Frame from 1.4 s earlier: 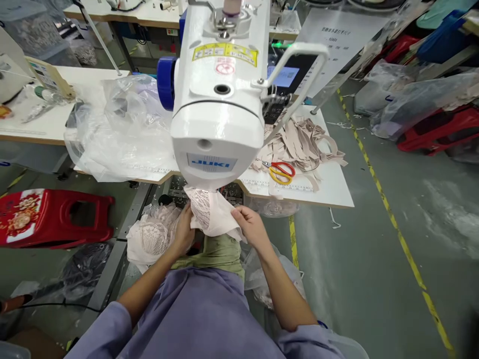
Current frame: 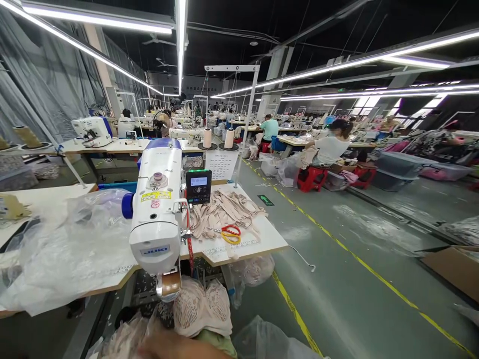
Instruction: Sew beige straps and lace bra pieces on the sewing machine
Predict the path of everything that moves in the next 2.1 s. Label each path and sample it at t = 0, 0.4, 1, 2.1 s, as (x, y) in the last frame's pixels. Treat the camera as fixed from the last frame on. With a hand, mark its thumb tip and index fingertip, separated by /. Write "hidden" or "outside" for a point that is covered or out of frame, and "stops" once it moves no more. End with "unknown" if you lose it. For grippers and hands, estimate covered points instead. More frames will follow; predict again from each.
beige lace bra: hidden hidden (193, 330) (177, 307)

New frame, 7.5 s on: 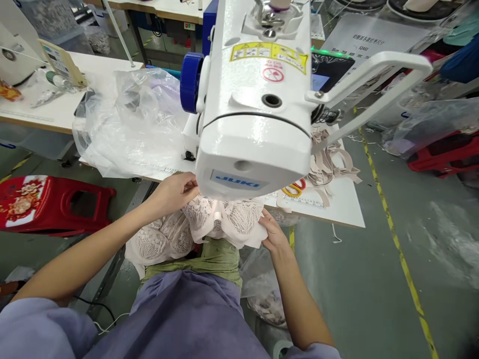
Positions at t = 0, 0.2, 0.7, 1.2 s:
beige lace bra: (225, 220) (232, 225) (219, 238) (217, 223)
small black thread snips: hidden (185, 201) (200, 210) (197, 193)
left hand: (198, 191)/(195, 192) (194, 202)/(199, 196) (210, 213)/(205, 218) (200, 193)/(201, 196)
right hand: (255, 214)/(248, 203) (271, 212)/(260, 208) (222, 216)/(233, 232) (220, 204)/(218, 203)

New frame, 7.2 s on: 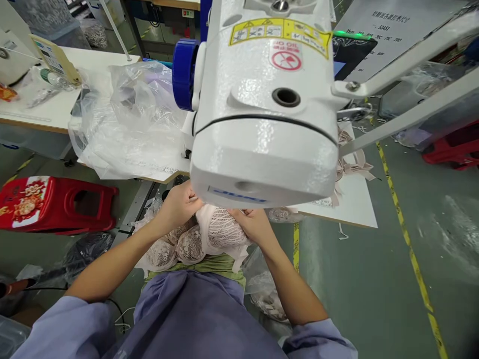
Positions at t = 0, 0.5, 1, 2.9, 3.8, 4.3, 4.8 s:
beige lace bra: (223, 231) (219, 230) (230, 236) (220, 224) (222, 221) (241, 294) (218, 231)
left hand: (203, 199)/(201, 198) (200, 200)/(196, 202) (200, 205)/(198, 207) (199, 194)/(188, 197) unknown
right hand: (228, 207)/(238, 221) (228, 248)/(219, 232) (252, 247)/(244, 251) (227, 206)/(228, 201) (249, 213)/(244, 206) (224, 264)/(220, 266) (222, 208)/(235, 222)

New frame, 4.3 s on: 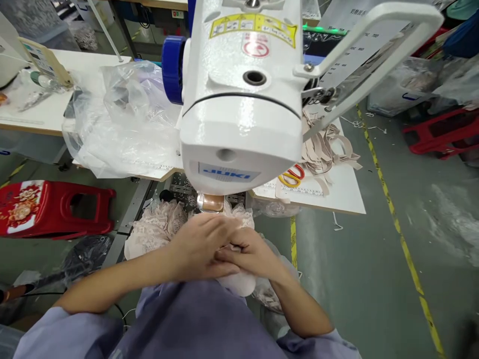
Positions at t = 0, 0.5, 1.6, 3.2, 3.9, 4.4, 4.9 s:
beige lace bra: (236, 274) (213, 220) (214, 220) (231, 220) (231, 220) (231, 220) hidden
beige lace bra: hidden hidden hidden hidden hidden (210, 268) (207, 250)
left hand: (232, 268)/(239, 233) (196, 190)/(197, 192) unknown
right hand: (220, 250)/(216, 253) (217, 199)/(230, 213) (233, 210)/(239, 222) unknown

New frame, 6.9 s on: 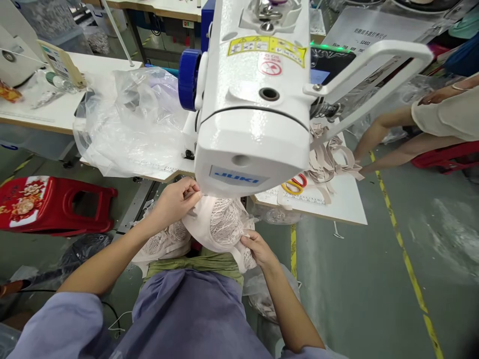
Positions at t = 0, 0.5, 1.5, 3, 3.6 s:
beige lace bra: (221, 224) (234, 253) (217, 221) (218, 219) (228, 248)
left hand: (198, 195)/(195, 197) (238, 293)/(244, 265) (206, 197)/(202, 196) (200, 187)/(199, 190) (223, 246)/(234, 225)
right hand: (240, 238)/(235, 242) (232, 280)/(230, 292) (223, 206)/(220, 204) unknown

